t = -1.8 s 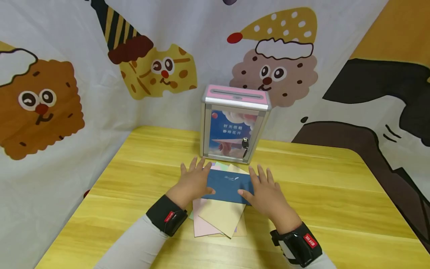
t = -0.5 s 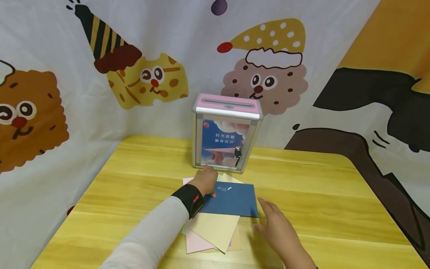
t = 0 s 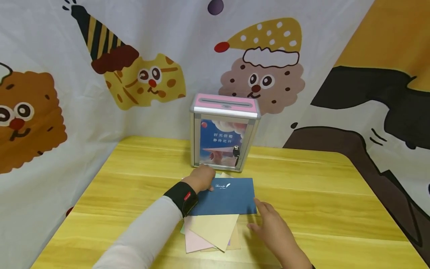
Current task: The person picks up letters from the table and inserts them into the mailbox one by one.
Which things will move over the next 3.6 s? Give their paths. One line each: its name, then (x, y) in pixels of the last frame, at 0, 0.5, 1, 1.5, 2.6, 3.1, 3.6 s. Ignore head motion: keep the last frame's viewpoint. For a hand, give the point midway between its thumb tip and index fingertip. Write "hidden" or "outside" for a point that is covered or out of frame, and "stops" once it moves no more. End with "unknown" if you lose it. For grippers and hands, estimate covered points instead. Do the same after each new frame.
dark blue envelope: (223, 197) (233, 184) (242, 136) (244, 98) (233, 64) (230, 74) (229, 82)
left hand: (215, 186) (216, 175) (212, 142) (211, 116) (209, 82) (211, 88) (212, 66)
right hand: (254, 213) (247, 213) (247, 162) (249, 126) (254, 86) (250, 93) (250, 101)

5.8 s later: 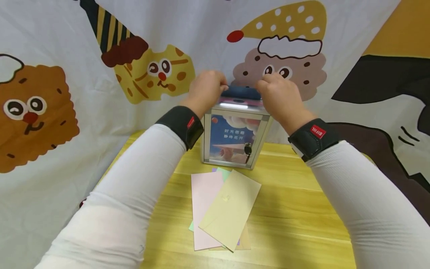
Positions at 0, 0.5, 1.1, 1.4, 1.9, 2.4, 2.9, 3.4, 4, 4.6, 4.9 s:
cream yellow envelope: (230, 208) (230, 208) (230, 208) (230, 208) (230, 208) (230, 208) (230, 208) (232, 209) (232, 208) (233, 213) (239, 209)
left hand: (230, 87) (227, 91) (224, 94) (220, 92) (211, 144) (223, 190) (226, 205) (225, 205) (224, 205) (223, 202) (227, 201)
right hand: (262, 87) (258, 93) (254, 101) (261, 98) (284, 160) (274, 207) (278, 220) (279, 218) (279, 220) (275, 227) (271, 228)

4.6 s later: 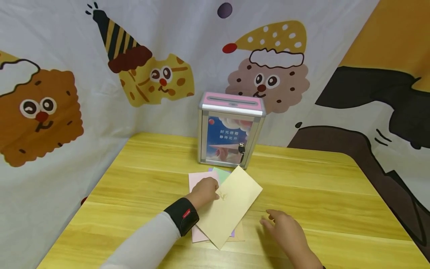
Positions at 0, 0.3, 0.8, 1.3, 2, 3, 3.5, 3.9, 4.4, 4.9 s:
cream yellow envelope: (228, 205) (234, 201) (243, 163) (247, 131) (245, 85) (242, 75) (238, 82) (237, 91) (233, 91) (232, 90)
left hand: (218, 196) (223, 194) (224, 166) (221, 139) (220, 94) (221, 81) (220, 88) (222, 91) (216, 79) (215, 85)
right hand: (266, 218) (262, 220) (256, 186) (260, 156) (260, 102) (257, 86) (254, 92) (253, 97) (250, 101) (251, 102)

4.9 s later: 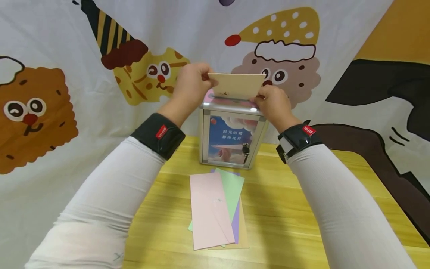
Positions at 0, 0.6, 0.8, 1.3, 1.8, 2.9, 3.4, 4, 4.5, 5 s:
cream yellow envelope: (236, 87) (238, 90) (239, 91) (239, 92) (236, 94) (236, 98) hidden hidden hidden hidden
left hand: (217, 82) (220, 86) (220, 87) (221, 90) (222, 91) (221, 93) (220, 94) (208, 118) (196, 176) (201, 198)
right hand: (256, 100) (261, 93) (264, 86) (262, 84) (258, 89) (255, 97) (255, 99) (271, 127) (273, 190) (269, 215)

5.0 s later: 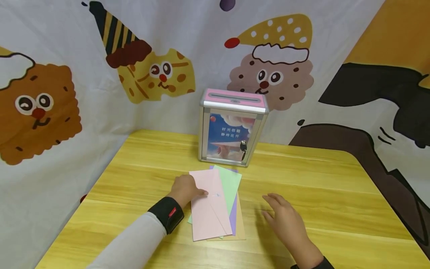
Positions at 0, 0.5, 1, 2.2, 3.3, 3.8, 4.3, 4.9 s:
pink envelope: (210, 204) (209, 204) (206, 204) (223, 177) (251, 82) (248, 77) (243, 76) (239, 84)
left hand: (201, 193) (201, 198) (200, 198) (210, 176) (228, 90) (230, 80) (228, 78) (226, 83)
right hand: (265, 207) (263, 207) (264, 208) (248, 188) (271, 92) (267, 81) (264, 83) (260, 88)

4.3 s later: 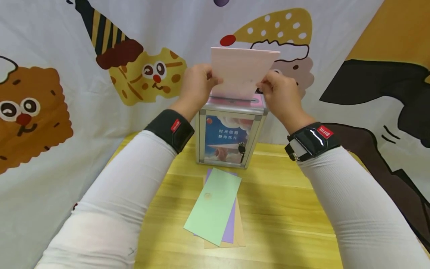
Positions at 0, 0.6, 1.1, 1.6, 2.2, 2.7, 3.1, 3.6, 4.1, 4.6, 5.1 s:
pink envelope: (239, 75) (235, 84) (234, 87) (234, 88) (233, 90) (232, 91) (233, 91) (232, 94) (231, 95) hidden hidden
left hand: (224, 78) (221, 83) (219, 82) (216, 84) (213, 89) (213, 90) (215, 90) (216, 85) (215, 92) (214, 93) (197, 125)
right hand: (262, 83) (258, 88) (257, 94) (255, 97) (259, 90) (256, 84) (256, 84) (254, 88) (251, 95) (253, 95) (279, 137)

